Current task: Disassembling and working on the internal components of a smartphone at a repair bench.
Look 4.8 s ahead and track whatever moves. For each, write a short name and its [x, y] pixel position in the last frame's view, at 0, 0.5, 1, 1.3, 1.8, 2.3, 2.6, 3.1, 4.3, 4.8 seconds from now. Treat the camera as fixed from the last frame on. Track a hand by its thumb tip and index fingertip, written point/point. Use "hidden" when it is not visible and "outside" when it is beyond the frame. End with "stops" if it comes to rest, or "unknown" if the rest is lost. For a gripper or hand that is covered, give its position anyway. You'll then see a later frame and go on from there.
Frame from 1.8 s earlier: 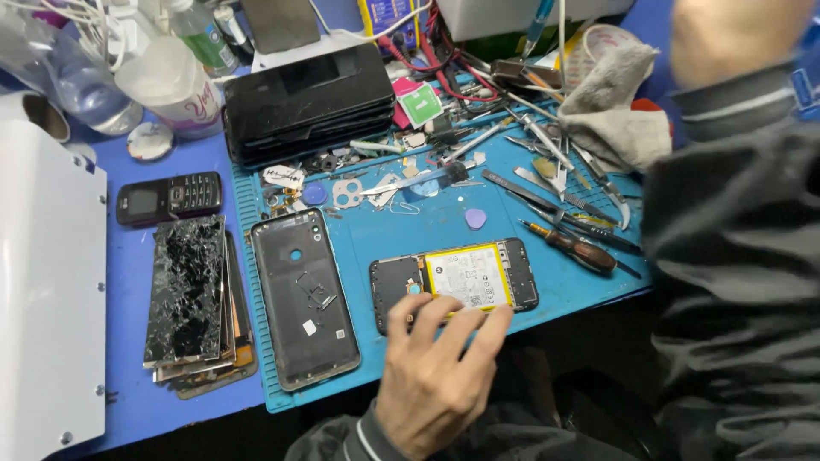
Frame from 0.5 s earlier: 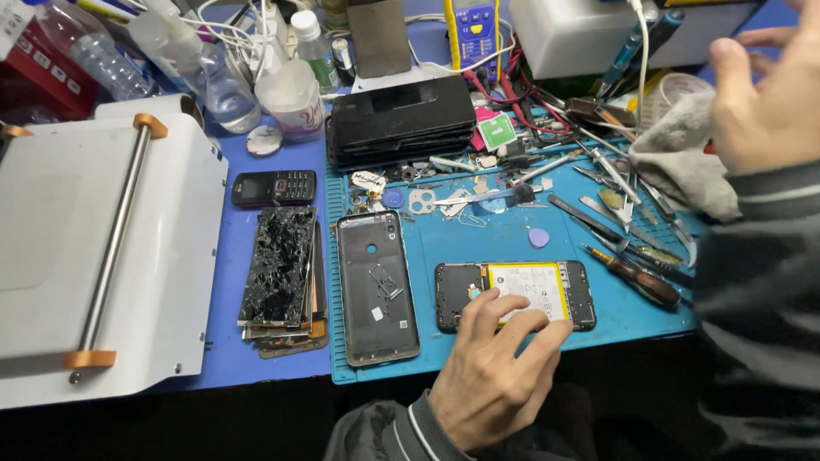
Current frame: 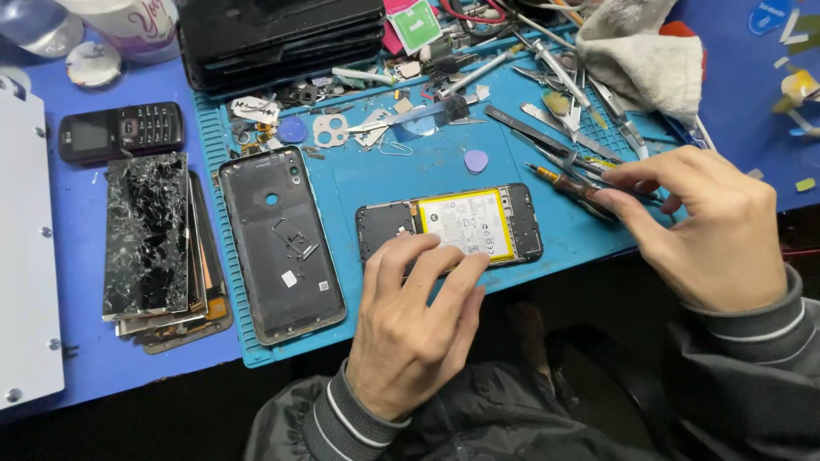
slim black precision screwdriver: [618, 184] [693, 127] [604, 227] [602, 224] [575, 250] [685, 153] [610, 150] [581, 163] stops
blue and black screwdriver: outside outside outside outside outside outside outside outside [578, 221] [563, 220]
left hand: [472, 288]/[482, 255] [455, 283]/[462, 249] [488, 279]/[483, 258] [489, 277]/[484, 256] [533, 282]/[555, 244] [517, 284]/[501, 232] [515, 295]/[518, 248] [519, 308]/[510, 268] [476, 299]/[476, 265] [496, 297]/[489, 254]
right hand: [607, 198]/[619, 179] [678, 149]/[667, 116] [602, 227]/[628, 202] [594, 223]/[609, 209] [561, 262]/[596, 241] [679, 141]/[713, 102] [607, 123]/[614, 95] outside [641, 219]/[644, 178] [612, 251]/[619, 181]

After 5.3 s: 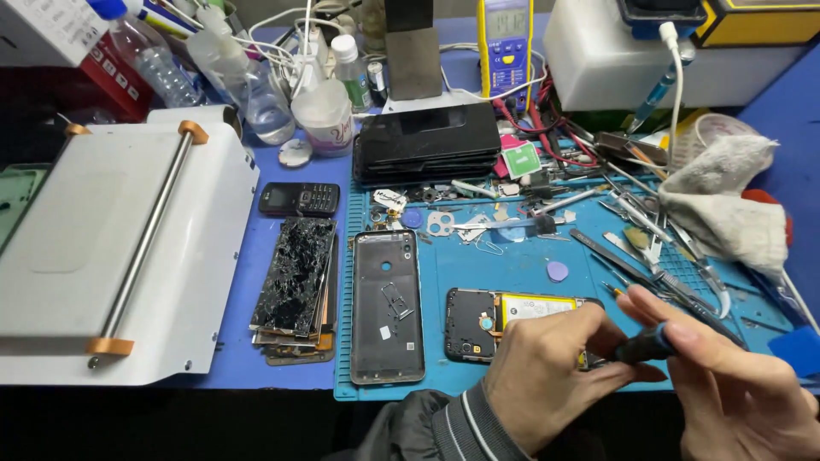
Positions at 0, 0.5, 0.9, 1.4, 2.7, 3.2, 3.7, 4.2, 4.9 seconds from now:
blue and black screwdriver: [641, 347] [668, 358] [658, 352] [676, 359] [666, 311] [649, 298] [657, 292] [706, 309] [760, 332]
left hand: [642, 372]/[613, 343] [597, 374]/[594, 363] [595, 373]/[597, 366] [600, 373]/[599, 368] [586, 369]/[588, 339] [591, 384]/[586, 351] [589, 381]/[587, 350] [598, 373]/[596, 348] [603, 374]/[607, 386]
right hand: [677, 367]/[694, 344] [661, 374]/[696, 346] [675, 372]/[681, 331] [677, 372]/[717, 336] [709, 342]/[741, 312] [746, 357]/[754, 299] [742, 341]/[750, 286] [808, 341]/[775, 311] [788, 335]/[792, 299]

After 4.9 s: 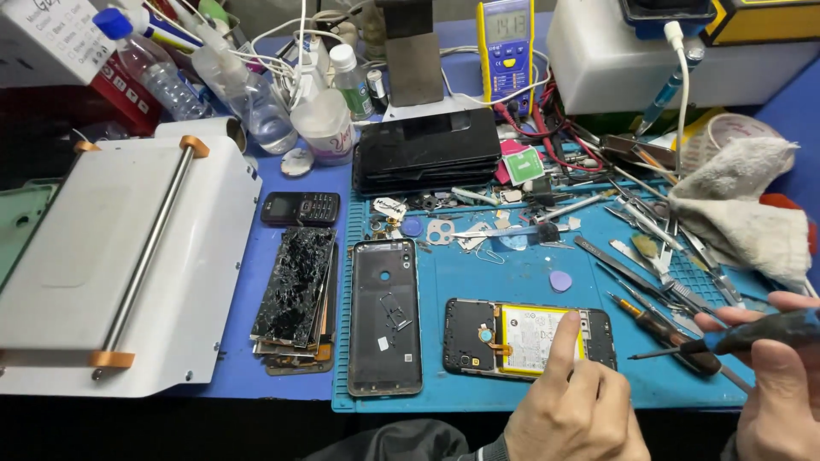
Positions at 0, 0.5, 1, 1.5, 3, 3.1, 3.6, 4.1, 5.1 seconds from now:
brown-handled screwdriver with gold collar: [664, 333] [664, 333] [664, 333] [664, 333] [664, 333] [664, 333] [695, 310] [712, 304] [645, 294]
left hand: [593, 377]/[597, 389] [577, 371]/[573, 386] [366, 307]/[364, 305] [467, 348]/[469, 319] [571, 366]/[567, 331] [565, 362]/[560, 333] [565, 371]/[561, 343] [561, 361]/[554, 335] [566, 370]/[558, 340]

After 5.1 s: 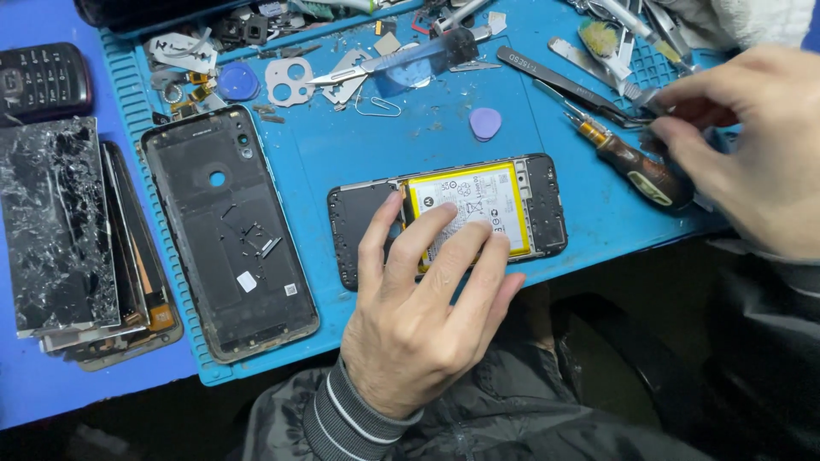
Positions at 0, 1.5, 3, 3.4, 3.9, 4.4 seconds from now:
slim black precision screwdriver: [656, 106] [669, 173] [647, 165] [656, 166] [649, 169] [659, 180]
left hand: [510, 270]/[499, 237] [536, 265]/[523, 212] [540, 243]/[528, 219] stops
right hand: [680, 120]/[676, 87] [668, 195]/[767, 126] [706, 162]/[728, 100] [693, 161]/[737, 95] [713, 153]/[732, 97] [703, 160]/[745, 99]

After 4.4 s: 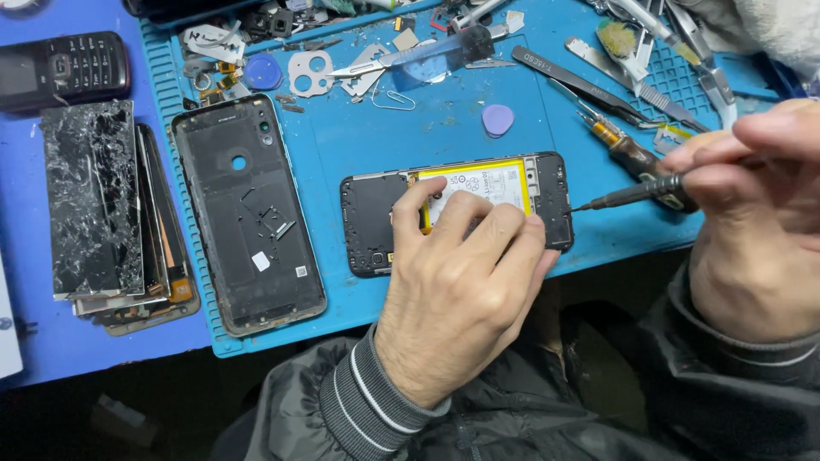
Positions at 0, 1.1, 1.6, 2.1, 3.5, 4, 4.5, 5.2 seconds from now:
slim black precision screwdriver: [664, 187] [634, 238] hidden hidden [717, 149] [689, 159] [648, 164] [614, 182]
opened smartphone with yellow-edged battery: [456, 214] [456, 214] [456, 214] [456, 214] [456, 214] [461, 213] [449, 207] [440, 261]
left hand: [546, 251]/[537, 225] [541, 248]/[530, 222] [538, 257]/[529, 231] [545, 261]/[527, 244] [238, 242]/[212, 211] [546, 241]/[525, 202] [537, 240]/[518, 208] [611, 207]/[564, 188]
right hand: [713, 169]/[756, 109] [622, 220]/[588, 199] [600, 226]/[569, 193] [586, 215]/[580, 189] [763, 115]/[736, 92] [760, 142]/[720, 127] [695, 148]/[669, 137] [700, 166]/[713, 139]

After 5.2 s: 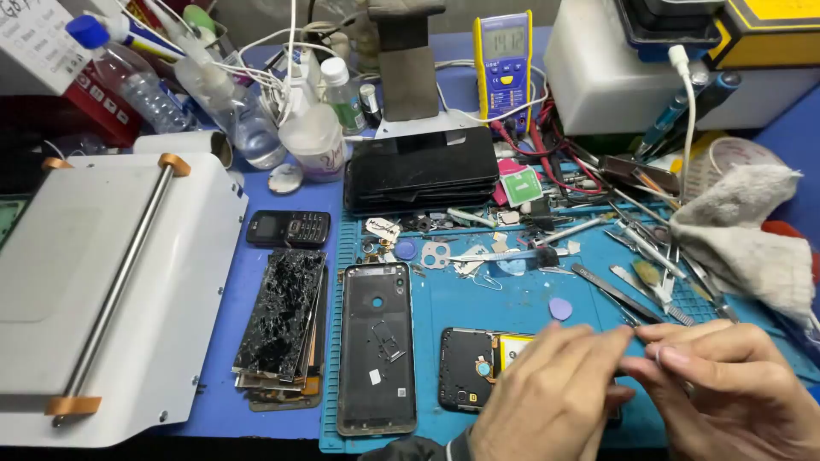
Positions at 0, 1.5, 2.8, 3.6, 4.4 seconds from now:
slim black precision screwdriver: [647, 350] [623, 346] [629, 346] [693, 350] [690, 336]
left hand: [647, 368]/[610, 345] [572, 356]/[577, 354] [571, 357]/[572, 361] [589, 356]/[584, 364] [353, 322]/[349, 322]
right hand: [706, 347]/[714, 332] [649, 341]/[685, 328] [660, 333]/[672, 305] [759, 333]/[810, 306] [740, 329]/[704, 302]

